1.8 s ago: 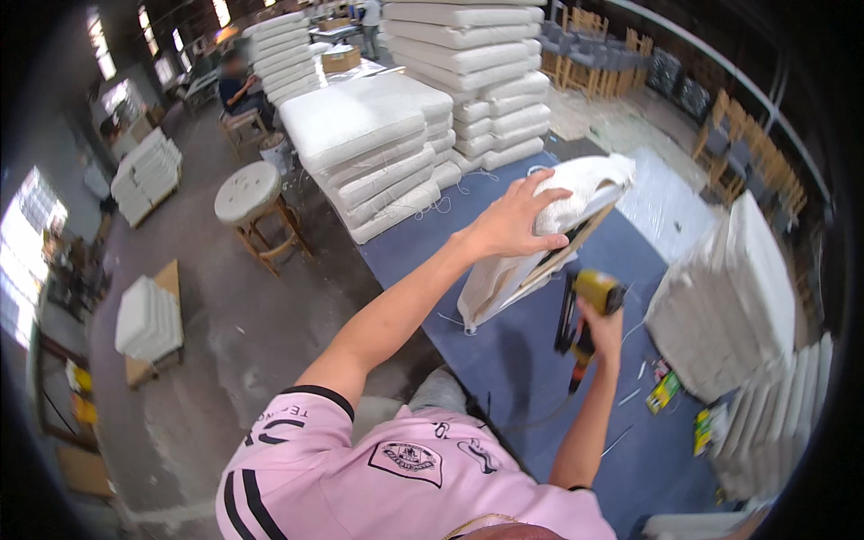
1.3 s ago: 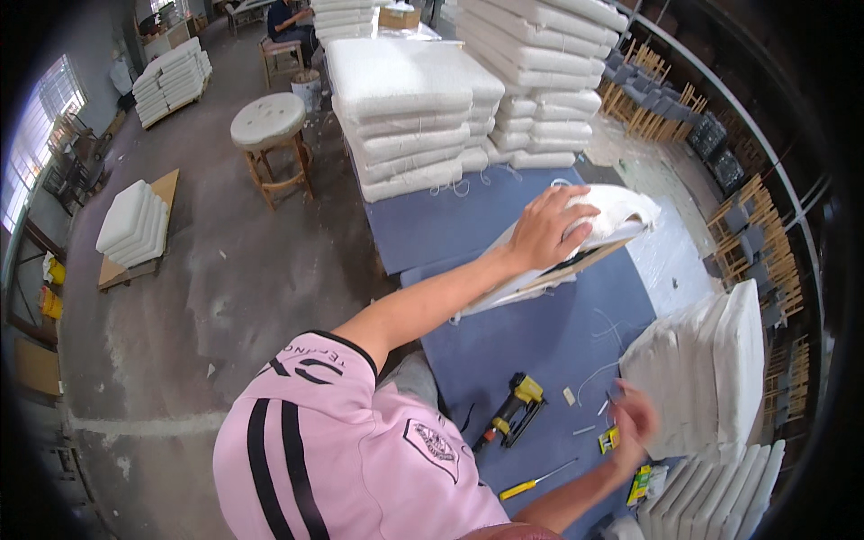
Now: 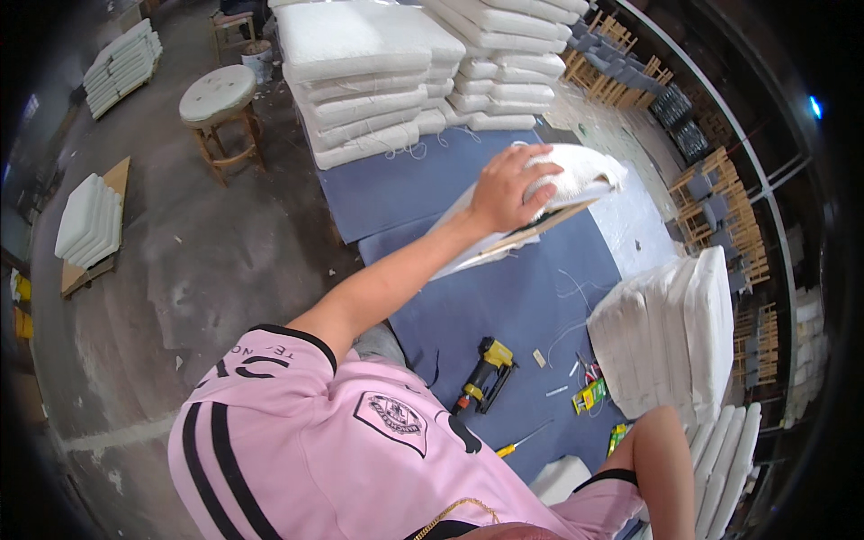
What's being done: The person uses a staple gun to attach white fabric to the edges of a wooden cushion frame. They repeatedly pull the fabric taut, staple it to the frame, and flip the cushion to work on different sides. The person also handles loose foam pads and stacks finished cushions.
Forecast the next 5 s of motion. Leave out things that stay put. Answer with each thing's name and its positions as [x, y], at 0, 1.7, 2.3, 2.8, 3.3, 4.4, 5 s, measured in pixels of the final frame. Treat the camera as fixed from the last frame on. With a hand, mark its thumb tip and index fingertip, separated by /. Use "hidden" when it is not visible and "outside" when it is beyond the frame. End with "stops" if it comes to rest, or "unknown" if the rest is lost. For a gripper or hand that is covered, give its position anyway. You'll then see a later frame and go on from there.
white fabric cushion with wooden frame and green webbing: [537, 209] [590, 213] [615, 220] [603, 235] [566, 234] [541, 222] [532, 211]
left hand: [553, 190]/[557, 173] [681, 164]/[675, 150] [689, 200]/[689, 183] [548, 196]/[543, 198] [598, 220]/[597, 194] [578, 172]/[575, 141] [558, 139]/[554, 118]
right hand: outside [737, 455]/[708, 455] [582, 245]/[589, 247] [574, 231]/[598, 244] [593, 238]/[594, 241] [433, 344]/[431, 341] [430, 345]/[430, 341]

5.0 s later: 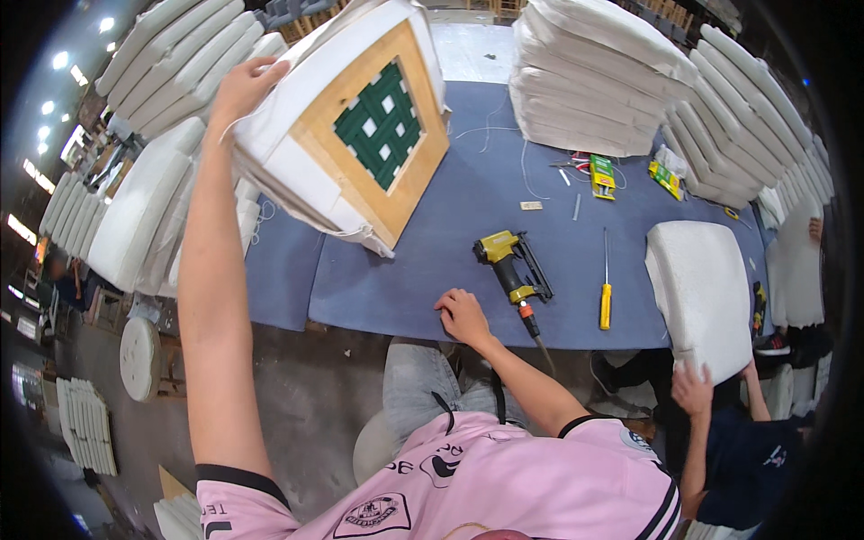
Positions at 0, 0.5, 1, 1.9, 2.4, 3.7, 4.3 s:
white fabric cushion with wooden frame and green webbing: [354, 128] [356, 122] [362, 114] [409, 68] [397, 85] [351, 124] [357, 119]
left hand: [287, 66]/[275, 63] [285, 67]/[274, 66] [306, 62]/[291, 57] [407, 136]/[295, 90] [407, 154]/[294, 104] [303, 209]/[314, 204] [335, 193]/[347, 188]
right hand: [444, 310]/[440, 307] [445, 309]/[441, 307] [434, 289]/[431, 285] [386, 125]/[402, 118] [371, 138]/[410, 146] [292, 88]/[301, 89] [295, 88]/[300, 91]

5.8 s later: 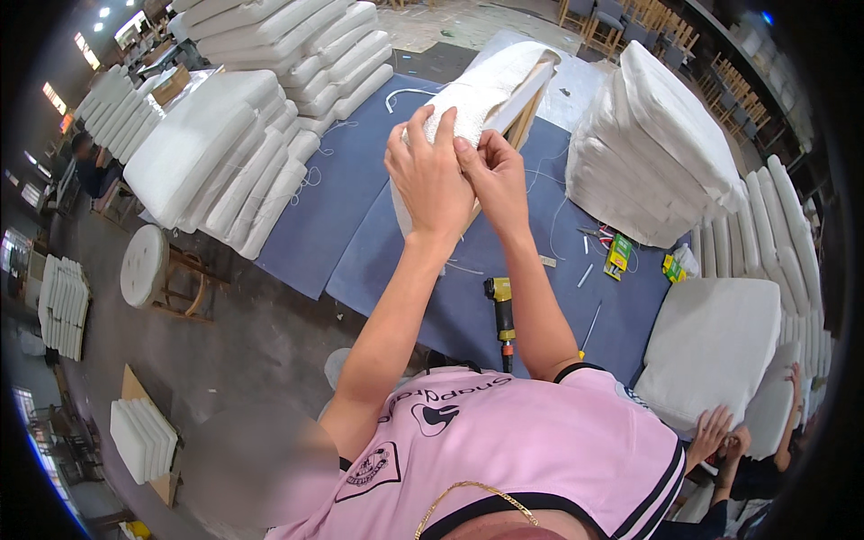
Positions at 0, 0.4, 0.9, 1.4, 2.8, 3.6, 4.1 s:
white fabric cushion with wooden frame and green webbing: [483, 119] [463, 147] [473, 174] [476, 163] [450, 167] [458, 164] [457, 171]
left hand: [460, 147]/[451, 115] [449, 210]/[378, 164] [471, 229]/[409, 178] [462, 227]/[405, 173] [437, 194]/[400, 147] [431, 184]/[393, 139] [421, 165]/[381, 121]
right hand: [456, 141]/[462, 158] [458, 162]/[464, 177] [473, 205]/[490, 214] [481, 206]/[474, 196] [445, 196]/[430, 186] [439, 197]/[434, 191] [501, 312]/[519, 288]

